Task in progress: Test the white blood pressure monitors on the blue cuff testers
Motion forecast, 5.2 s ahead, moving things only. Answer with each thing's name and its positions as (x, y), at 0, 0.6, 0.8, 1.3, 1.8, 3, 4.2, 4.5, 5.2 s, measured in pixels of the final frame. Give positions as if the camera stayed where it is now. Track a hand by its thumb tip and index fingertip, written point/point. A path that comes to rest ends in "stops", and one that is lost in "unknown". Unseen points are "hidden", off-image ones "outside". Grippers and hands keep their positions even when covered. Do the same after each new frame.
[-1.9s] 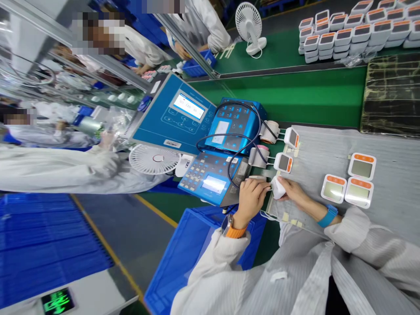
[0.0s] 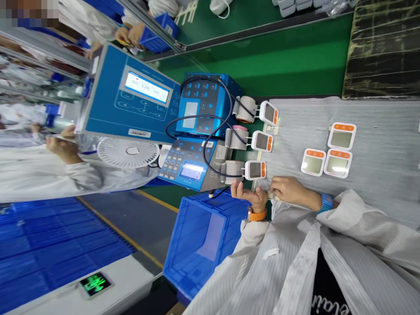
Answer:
left hand: (254, 188)/(241, 178) (259, 179)/(259, 169) (260, 180)/(258, 168) (259, 182)/(242, 176) (313, 166)/(297, 147) outside outside outside outside
right hand: (276, 189)/(270, 194) (270, 191)/(269, 194) (270, 191)/(269, 194) (269, 190)/(270, 192) (366, 162)/(351, 158) outside outside outside outside

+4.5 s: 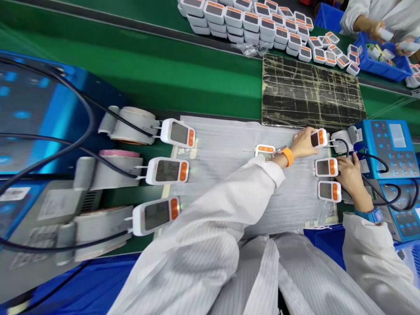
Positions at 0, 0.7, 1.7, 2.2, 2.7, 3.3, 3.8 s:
white and orange blood pressure monitor: (318, 138) (326, 177) (323, 193) (326, 196) (326, 198) stops
white and orange blood pressure monitor: (329, 191) (329, 191) (341, 194) (348, 196) (347, 197) (351, 198) (363, 197)
left hand: (315, 151)/(318, 134) (322, 188)/(324, 168) (320, 197)/(326, 184) (324, 202)/(326, 186) (329, 204)/(328, 188) (330, 206)/(328, 190) (330, 201)/(326, 183)
right hand: (336, 170)/(329, 169) (344, 188)/(337, 182) (332, 191)/(324, 188) (336, 193)/(329, 189) (337, 192)/(331, 190) (339, 194)/(332, 190) (355, 199)/(356, 179)

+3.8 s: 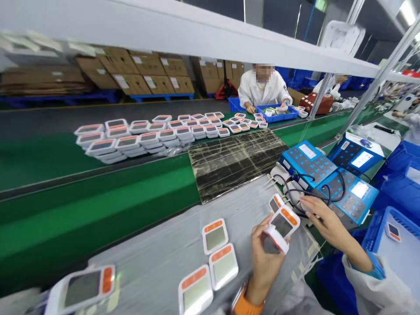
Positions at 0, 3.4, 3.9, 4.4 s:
right hand: (303, 218)/(293, 201) (187, 241)/(177, 243) (184, 240)/(176, 242) (187, 241)/(182, 245)

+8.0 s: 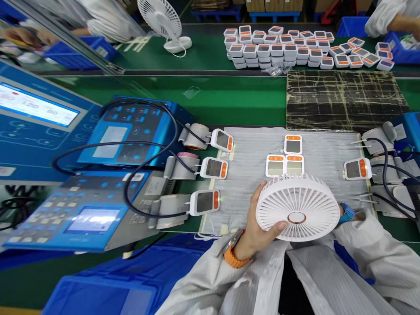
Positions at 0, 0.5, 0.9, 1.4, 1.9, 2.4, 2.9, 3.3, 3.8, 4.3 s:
left hand: (283, 225)/(263, 183) (233, 223)/(261, 180) (270, 170)/(274, 156) (282, 163)/(281, 151) (282, 163)/(280, 153) (281, 163)/(280, 153) (281, 163)/(280, 153) (281, 163)/(280, 154) (274, 157)/(275, 149) (195, 145)/(198, 136)

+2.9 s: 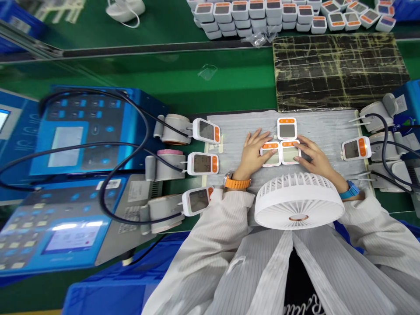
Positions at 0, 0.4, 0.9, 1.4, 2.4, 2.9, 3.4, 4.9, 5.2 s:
white and orange blood pressure monitor: (206, 131) (206, 131) (206, 131) (206, 131) (207, 135) (213, 139) (213, 158) (276, 93) (318, 73)
white and orange blood pressure monitor: (203, 164) (203, 164) (203, 164) (203, 164) (203, 164) (203, 164) (198, 165) (269, 95) (313, 77)
left hand: (277, 150)/(274, 139) (277, 150)/(274, 140) (268, 145)/(268, 135) (173, 139)/(176, 127) (192, 135)/(197, 137) (184, 166)/(195, 158) (192, 169)/(197, 169) (210, 187)/(206, 167) (252, 196)/(254, 184)
right hand: (296, 158)/(291, 144) (296, 159)/(291, 144) (296, 160)/(290, 147) (246, 146)/(243, 140) (211, 151)/(202, 126) (219, 152)/(214, 136) (218, 172)/(212, 155) (280, 109)/(277, 89) (321, 87)/(324, 71)

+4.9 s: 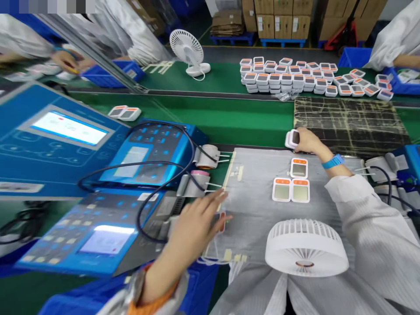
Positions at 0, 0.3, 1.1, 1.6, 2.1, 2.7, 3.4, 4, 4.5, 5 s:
white and orange blood pressure monitor: (294, 138) (329, 125) (360, 110) (360, 110) (360, 110) (360, 110) (360, 110) (360, 110) (360, 110) hidden
white and orange blood pressure monitor: (289, 141) (325, 129) (368, 102) (368, 102) (368, 102) hidden hidden hidden hidden hidden
white and orange blood pressure monitor: (299, 168) (299, 168) (299, 168) (299, 166) (239, 154) (235, 157) (236, 159) (236, 157) (234, 159) (234, 160)
left hand: (229, 215)/(230, 196) (262, 230)/(266, 217) (265, 219)/(266, 211) (212, 178)/(215, 167) (227, 154)/(229, 155) (229, 155)/(229, 157) (230, 157)/(228, 158) (230, 165)/(230, 164) stops
right hand: (295, 150)/(295, 134) (331, 136)/(334, 123) (306, 161)/(300, 160) (299, 176)/(296, 159) (240, 144)/(236, 152) (234, 148)/(232, 157) (233, 149)/(234, 161) (236, 148)/(234, 159) (232, 149)/(231, 159) (231, 151)/(231, 157)

